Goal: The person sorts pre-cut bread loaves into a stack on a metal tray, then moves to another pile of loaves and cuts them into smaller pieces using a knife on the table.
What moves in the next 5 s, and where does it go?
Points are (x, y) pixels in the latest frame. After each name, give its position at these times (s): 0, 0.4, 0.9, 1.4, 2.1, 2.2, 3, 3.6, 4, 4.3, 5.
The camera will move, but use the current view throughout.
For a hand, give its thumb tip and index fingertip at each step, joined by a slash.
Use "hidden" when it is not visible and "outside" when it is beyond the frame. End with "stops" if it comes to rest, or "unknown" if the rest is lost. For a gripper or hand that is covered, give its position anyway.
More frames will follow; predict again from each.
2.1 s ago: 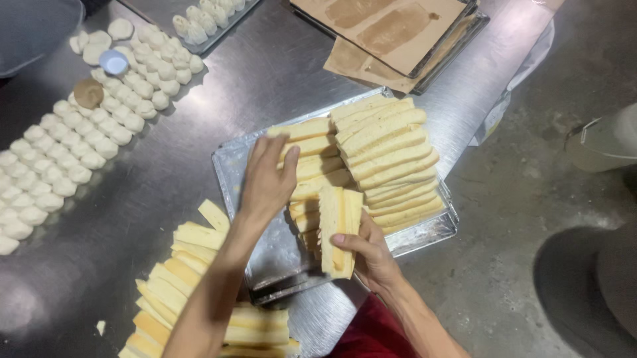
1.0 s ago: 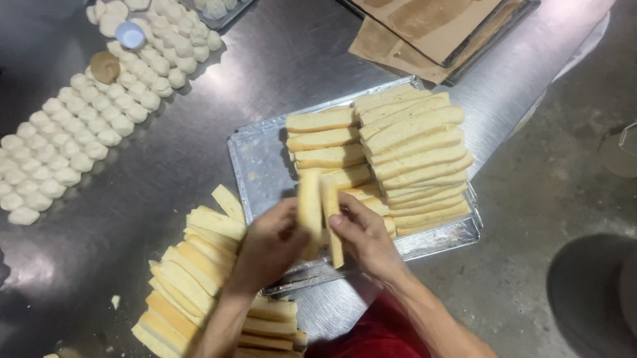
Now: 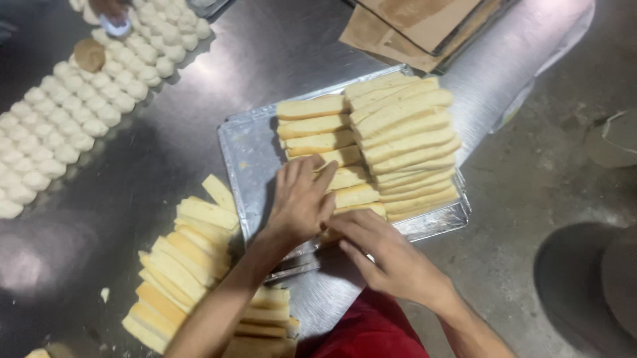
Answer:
bunch of bread slices: hidden hidden (187, 270) (178, 271) (266, 255) (332, 272) (431, 239) (456, 238) (435, 220) (418, 237) (429, 235)
pale bread slice: hidden hidden hidden hidden hidden hidden hidden hidden hidden (404, 198) (374, 164)
left hand: (327, 189)/(331, 160) (305, 186)/(303, 153) (103, 295)/(83, 290) (179, 323)/(178, 326) (157, 316)/(148, 297) (236, 273)/(229, 253) (425, 257)/(417, 222) (356, 197)/(360, 179) (425, 249)/(420, 204) (360, 214)/(371, 199) (342, 171)/(359, 159)
right hand: (343, 248)/(328, 221) (314, 155)/(316, 116) (291, 132)/(303, 91) (176, 298)/(201, 241) (283, 266)/(263, 237) (346, 285)/(319, 244) (418, 263)/(419, 215) (451, 247)/(440, 220) (421, 237)/(422, 201) (404, 242)/(400, 210) (422, 241)/(408, 222)

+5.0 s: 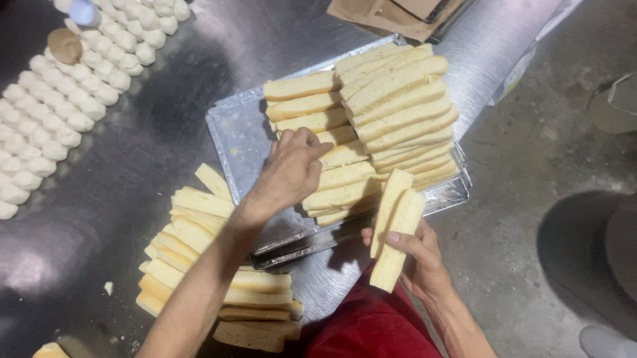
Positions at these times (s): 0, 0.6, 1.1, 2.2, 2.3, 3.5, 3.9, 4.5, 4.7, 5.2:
bunch of bread slices: (396, 229) (380, 205) (382, 211) (388, 206) (387, 204) (332, 186) (338, 216) (352, 222) (338, 220) (330, 185)
pale bread slice: (333, 157) (317, 159) stops
pale bread slice: hidden hidden (267, 113) (304, 143) (300, 141) (310, 141) stops
pale bread slice: hidden hidden hidden hidden hidden hidden (251, 128) (304, 128) (303, 125) (304, 122)
left hand: (310, 163)/(329, 149) (361, 228)/(359, 203) (259, 105)/(261, 80) (266, 155)/(268, 141) (263, 154)/(268, 141) (322, 228)/(320, 184) (240, 123)/(230, 100) (271, 126)/(265, 102) (278, 139)/(284, 115) (308, 202)/(308, 166)
right hand: (391, 235)/(381, 213) (395, 205)/(375, 186) (379, 219)/(367, 199) (385, 210)/(371, 192) (387, 210)/(373, 191) (349, 190)/(334, 172) (352, 195)/(331, 188) (366, 202)/(345, 192) (351, 200)/(330, 192) (321, 188)/(310, 178)

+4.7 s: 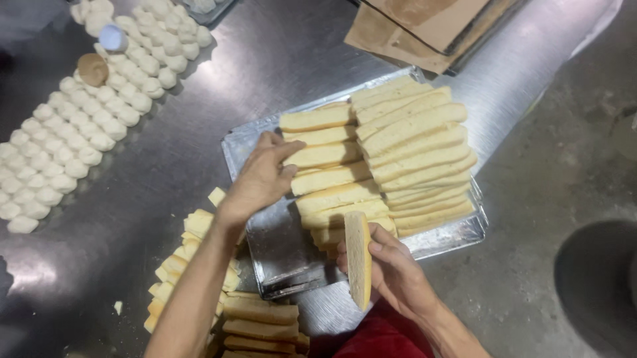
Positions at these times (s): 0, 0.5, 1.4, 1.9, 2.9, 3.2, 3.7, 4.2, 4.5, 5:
bunch of bread slices: (357, 259) (350, 223) (320, 113) (320, 113) hidden hidden hidden hidden hidden hidden
short bread slice: hidden hidden hidden (206, 205) (204, 203) (212, 191) (321, 101) (342, 100) hidden hidden
left hand: (297, 171)/(304, 146) (328, 242)/(328, 204) (283, 120)/(283, 101) (323, 115)/(311, 103) (146, 253)/(147, 241) (213, 222)/(208, 199) (300, 103)/(305, 91) (350, 109)/(339, 77) (339, 103)/(324, 69) (94, 282)/(104, 264)
right hand: (372, 242)/(349, 229) (341, 229)/(330, 216) (333, 259)/(320, 253) (324, 269)/(315, 268) (209, 234)/(208, 221) (218, 202)/(218, 189) (332, 247)/(319, 238) (371, 263)/(356, 246) (342, 249)/(334, 222) (281, 150)/(287, 110)

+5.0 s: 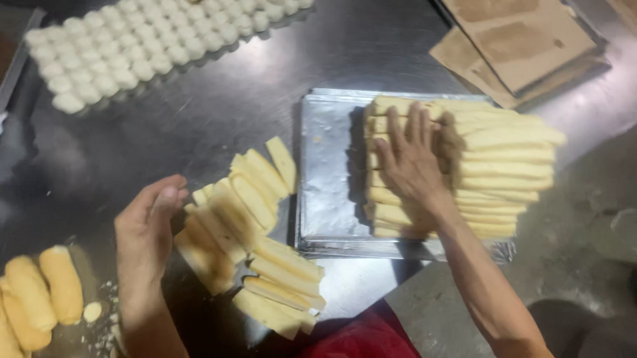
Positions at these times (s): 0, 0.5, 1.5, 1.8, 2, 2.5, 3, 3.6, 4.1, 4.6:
pale bread slice: hidden (194, 272) (177, 279) (194, 257) (253, 226) (415, 135) (449, 115) (461, 124) stops
thin crusted bread slice: hidden hidden hidden hidden hidden (408, 282) (476, 280) (441, 211) (448, 210) (442, 143)
pale bread slice: hidden hidden hidden hidden hidden (437, 306) (511, 302) (457, 225) (466, 224) (462, 243)
long pale bread slice: hidden hidden hidden (258, 207) (284, 218) (428, 279) (483, 280) (438, 227) (440, 229) (451, 246)
rounded bread slice: hidden hidden hidden (279, 208) (305, 222) (452, 298) (506, 302) (449, 252) (455, 253) (470, 268)
left hand: (172, 188)/(180, 175) (159, 264)/(145, 253) (198, 279)/(191, 261) (208, 261)/(202, 234) (264, 238)/(233, 210) (399, 144)/(403, 116) (425, 125)/(432, 105) (428, 247)/(428, 213) (418, 267)/(430, 220) (403, 133)/(397, 123)
right hand: (380, 139)/(395, 105) (344, 170)/(346, 144) (223, 234)/(248, 190) (261, 211)/(247, 207) (296, 215)/(274, 205) (449, 299)/(391, 245) (507, 303)/(442, 244) (442, 243)/(423, 211) (456, 244)/(431, 212) (468, 262)/(428, 221)

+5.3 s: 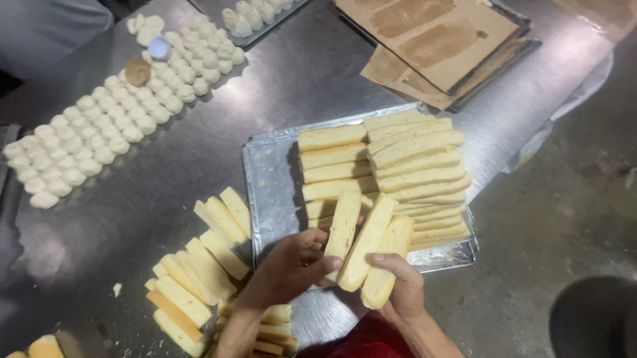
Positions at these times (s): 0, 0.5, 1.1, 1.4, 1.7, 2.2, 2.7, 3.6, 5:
pale bread slice: (342, 229) (338, 181) (343, 177) stops
long pale bread slice: (367, 243) (366, 263) (374, 263) (368, 254) (362, 254) (369, 275) (366, 246) (363, 235) (360, 243)
rounded bread slice: (387, 263) (388, 277) (396, 278) (389, 271) (386, 267) (391, 281) (392, 272) (455, 278) (357, 219)
left hand: (338, 260)/(337, 253) (313, 198)/(328, 174) (327, 188)/(317, 169) (348, 246)/(347, 231) (360, 289)/(352, 248) (326, 213)/(333, 189) (356, 280)/(352, 249) (342, 255)/(361, 235) (341, 239)/(348, 210)
right hand: (377, 257)/(362, 225) (371, 279)/(352, 240) (383, 280)/(363, 239) (383, 270)/(361, 227) (377, 263)/(362, 226) (378, 278)/(356, 243) (379, 274)/(365, 227) (484, 263)/(443, 239) (440, 257)/(439, 230)

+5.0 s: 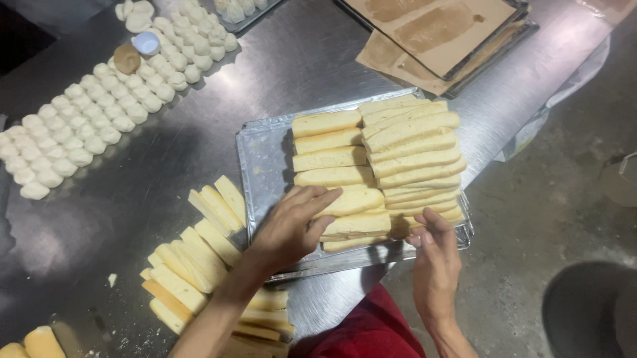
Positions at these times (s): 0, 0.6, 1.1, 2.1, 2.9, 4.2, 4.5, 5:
bunch of bread slices: (261, 320) (261, 320) (261, 320) (239, 349) (397, 318) (397, 296) (386, 300) (392, 285)
pale bread slice: hidden hidden hidden hidden (316, 234) (347, 217) stops
golden crusted bread slice: hidden hidden hidden hidden (377, 308) (371, 259) (350, 229) (344, 191)
left hand: (329, 219)/(336, 190) (314, 214)/(323, 201) (160, 318)/(161, 312) outside/(210, 344) (298, 237)/(302, 208) (371, 295)/(362, 253) (344, 248)/(346, 228) (334, 198)/(338, 177)
right hand: (426, 232)/(426, 207) (360, 238)/(361, 212) (294, 199)/(291, 161) (208, 351)/(215, 310) (423, 305)/(368, 270) (409, 286)/(379, 249) (411, 290)/(373, 247) (420, 279)/(385, 234)

